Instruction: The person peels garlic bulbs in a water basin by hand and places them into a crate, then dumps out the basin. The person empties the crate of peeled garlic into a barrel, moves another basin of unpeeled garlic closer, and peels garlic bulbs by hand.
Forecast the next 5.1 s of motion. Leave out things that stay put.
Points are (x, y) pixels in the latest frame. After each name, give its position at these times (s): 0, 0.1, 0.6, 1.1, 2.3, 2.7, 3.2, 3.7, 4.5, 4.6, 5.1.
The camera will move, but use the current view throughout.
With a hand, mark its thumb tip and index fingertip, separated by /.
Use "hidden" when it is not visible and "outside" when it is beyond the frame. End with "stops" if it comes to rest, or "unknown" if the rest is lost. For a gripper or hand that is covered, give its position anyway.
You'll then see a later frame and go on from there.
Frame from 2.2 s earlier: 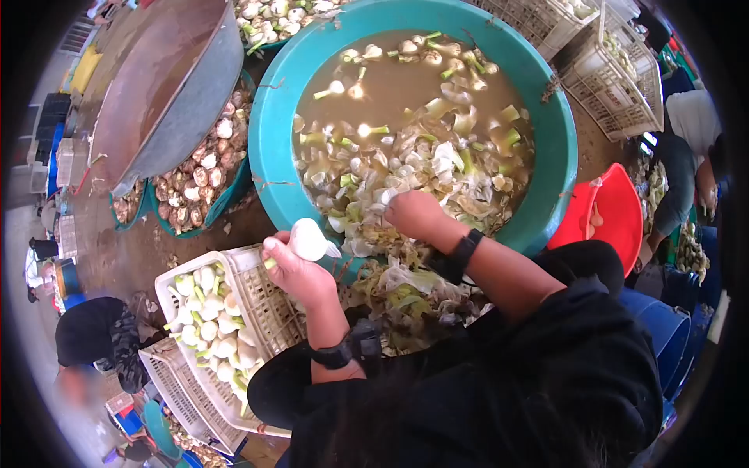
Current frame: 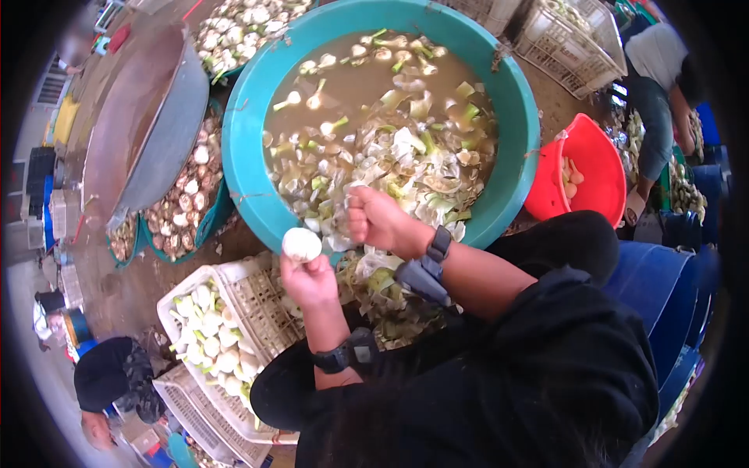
garlic bulb: (301, 243) (324, 224) hidden hidden hidden hidden hidden hidden hidden hidden hidden
garlic bulb: hidden hidden hidden (297, 177) (289, 212) (301, 213) (297, 205) (295, 199) hidden hidden hidden
garlic bulb: hidden hidden hidden hidden hidden hidden hidden hidden hidden (390, 79) (311, 212)
left hand: (284, 240)/(298, 233) (300, 222)/(314, 214) (337, 140)/(344, 139) (280, 160)/(302, 174) (270, 208)/(280, 199) (280, 205)/(289, 201) (275, 201)/(282, 205) (280, 193)/(290, 195) (314, 162)/(317, 162) (320, 151)/(316, 149) (304, 196)/(306, 195)
right hand: (349, 193)/(346, 209) (368, 184)/(361, 196) (360, 155)/(362, 145) (314, 184)/(318, 186) (366, 143)/(353, 145) (318, 210)/(317, 211) (329, 203)/(325, 198) (347, 172)/(349, 189) (405, 74)/(411, 74) (380, 85)/(391, 84) (333, 217)/(336, 214)

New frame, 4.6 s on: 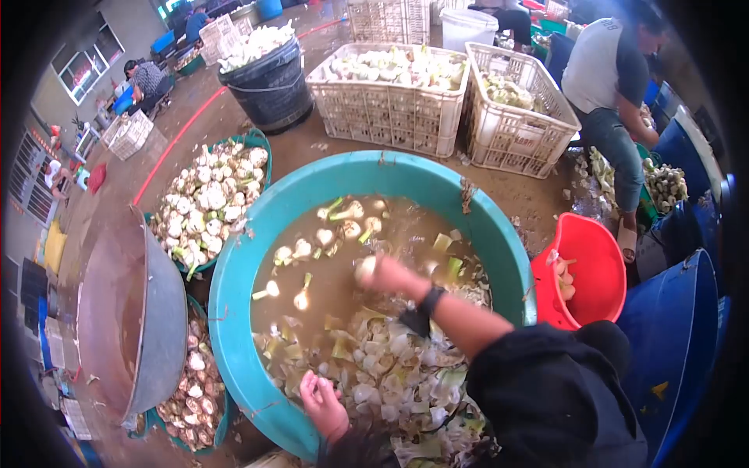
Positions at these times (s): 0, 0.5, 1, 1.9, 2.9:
garlic bulb: (366, 270) (331, 435) (345, 441) (306, 439) (296, 438)
left hand: (321, 378)/(315, 372) (319, 424)/(320, 418) (355, 449)/(333, 427) (310, 445)/(298, 446) (304, 438)/(301, 447)
right hand: (359, 283)/(368, 273) (353, 437)/(356, 432) (346, 423)/(354, 424) (330, 433)/(338, 422) (307, 420)/(313, 417)

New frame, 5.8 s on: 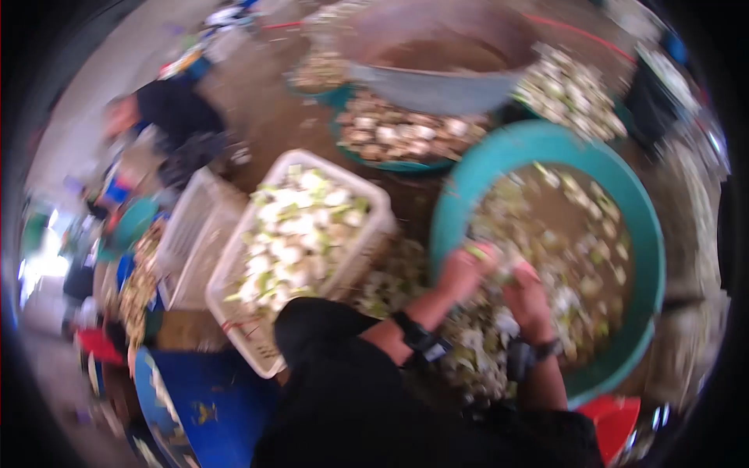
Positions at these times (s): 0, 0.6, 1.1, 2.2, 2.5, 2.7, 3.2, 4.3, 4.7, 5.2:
garlic bulb: (489, 257) (322, 247) hidden hidden hidden hidden hidden hidden hidden hidden
garlic bulb: hidden hidden (606, 216) (508, 276) (491, 247) (462, 241) (454, 245) hidden hidden hidden
garlic bulb: hidden hidden hidden hidden hidden hidden hidden (555, 254) (509, 264) (509, 272)
left hand: (487, 259)/(490, 255) (317, 243)/(343, 237) (521, 204)/(517, 205) (504, 283)/(526, 267) (480, 239)/(482, 239) (445, 225)/(459, 235) (445, 233)/(455, 238) (559, 228)/(554, 233) (523, 247)/(521, 256) (506, 276)/(525, 265)
right hand: (512, 276)/(504, 269) (551, 248)/(556, 249) (601, 222)/(591, 227) (523, 269)/(515, 269) (542, 289)/(534, 281) (591, 281)/(585, 265) (502, 264)/(505, 274) (573, 236)/(579, 226) (523, 273)/(520, 276) (519, 265)/(513, 269)

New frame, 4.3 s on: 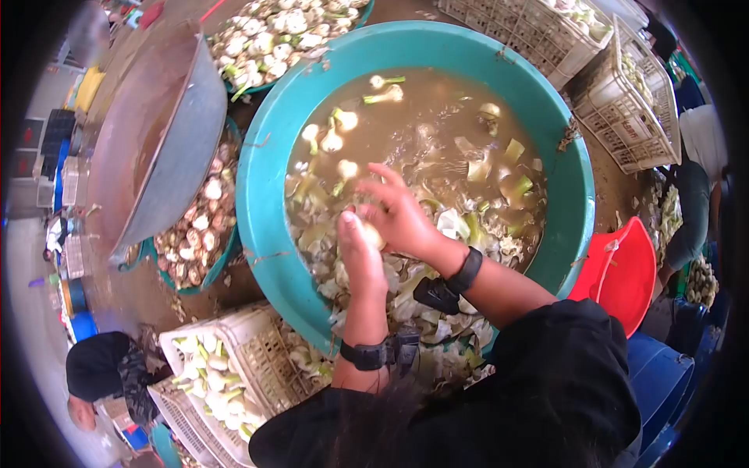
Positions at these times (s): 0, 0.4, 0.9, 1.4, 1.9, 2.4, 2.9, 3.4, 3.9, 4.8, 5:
garlic bulb: (370, 235) (336, 295) (340, 307) (284, 308) (277, 321) (218, 380) hidden hidden hidden hidden hidden
garlic bulb: (346, 171) (346, 171) (346, 171) (346, 171) (346, 171) (346, 171) (309, 232) (318, 317) (328, 326) (291, 322) (291, 335)
left hand: (343, 211)/(357, 204) (329, 270)/(341, 272) (339, 316)/(342, 294) (272, 312)/(284, 303) (262, 323)/(272, 319) (221, 380)/(235, 380) (281, 248)/(299, 250) (323, 279)/(331, 271) (346, 313)/(340, 284) (292, 304)/(283, 293) (296, 310)/(291, 301)
right hand: (368, 198)/(369, 175) (358, 288)/(362, 287) (344, 287)/(346, 293) (404, 230)/(381, 217) (326, 299)/(344, 294) (308, 257)/(314, 255) (330, 229)/(336, 237) (345, 308)/(355, 304) (343, 280)/(349, 285) (327, 287)/(313, 269) (317, 295)/(299, 283)

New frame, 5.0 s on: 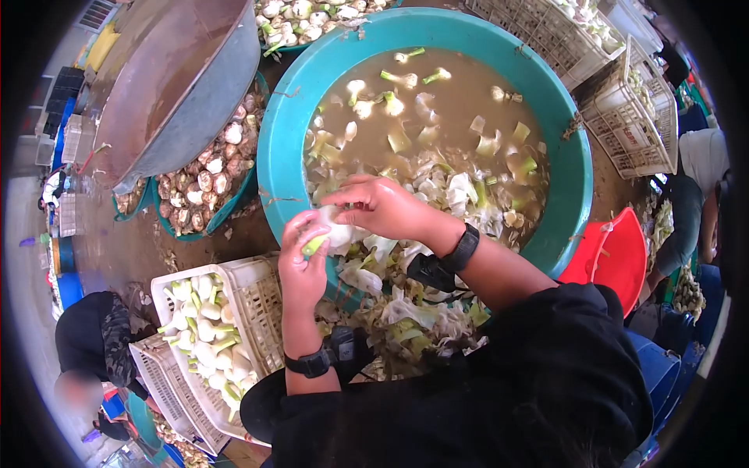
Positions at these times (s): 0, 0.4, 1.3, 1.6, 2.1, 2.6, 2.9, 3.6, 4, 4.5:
garlic bulb: (331, 229) (305, 222) (286, 250) (285, 256) hidden hidden hidden hidden hidden hidden
garlic bulb: (393, 105) (393, 105) (393, 105) (393, 105) (375, 112) (342, 196) (337, 216) (364, 240) (345, 225) (363, 202)
left hand: (320, 233)/(317, 222) (287, 227)/(287, 227) (272, 244)/(285, 243) (277, 251)/(286, 249) (279, 201)/(293, 205) (338, 197)/(336, 198) (325, 219)/(327, 197) (347, 228)/(343, 211) (328, 226)/(322, 212) (344, 232)/(326, 210)
right hand: (345, 216)/(330, 201) (391, 248)/(377, 243) (359, 247)/(374, 240) (323, 248)/(326, 236) (368, 120)/(376, 114) (369, 216)/(374, 217) (361, 205)/(360, 221) (379, 189)/(375, 199) (356, 232)/(367, 243) (381, 201)/(381, 210)

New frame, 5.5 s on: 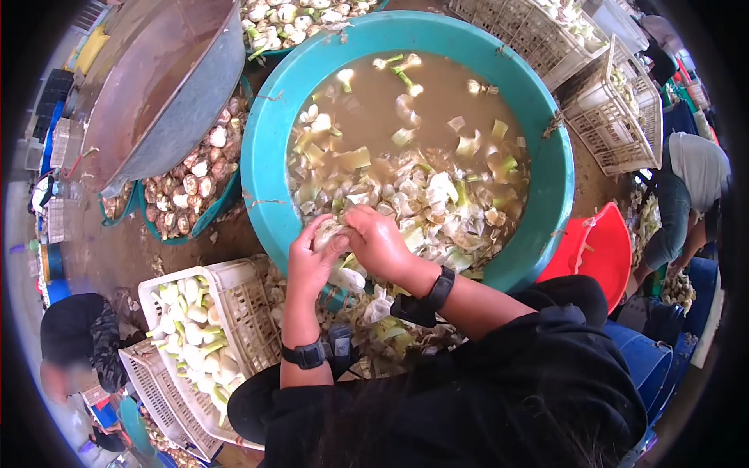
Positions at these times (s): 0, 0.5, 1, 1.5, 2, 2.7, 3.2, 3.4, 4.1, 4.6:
garlic bulb: (329, 235) (344, 240) (255, 270) hidden hidden hidden hidden hidden hidden hidden
garlic bulb: (321, 122) (321, 122) (321, 122) (297, 143) (312, 217) (302, 236) (267, 252) (269, 251) hidden hidden
garlic bulb: hidden hidden hidden hidden hidden hidden hidden hidden (369, 128) (333, 214)
left hand: (344, 234)/(330, 211) (348, 255)/(331, 221) (256, 301)/(227, 257) (258, 181)/(269, 187) (297, 202)/(308, 199) (292, 234)/(291, 227) (263, 249)/(274, 243) (264, 251)/(275, 245) (312, 164)/(324, 173) (326, 196)/(338, 197)
right hand: (344, 223)/(351, 224) (376, 182)/(358, 185) (334, 213)/(328, 209) (316, 148)/(319, 156) (328, 218)/(332, 230) (338, 224)/(328, 227) (366, 211)/(362, 199) (319, 253)/(318, 232) (376, 129)/(381, 132) (350, 224)/(358, 224)

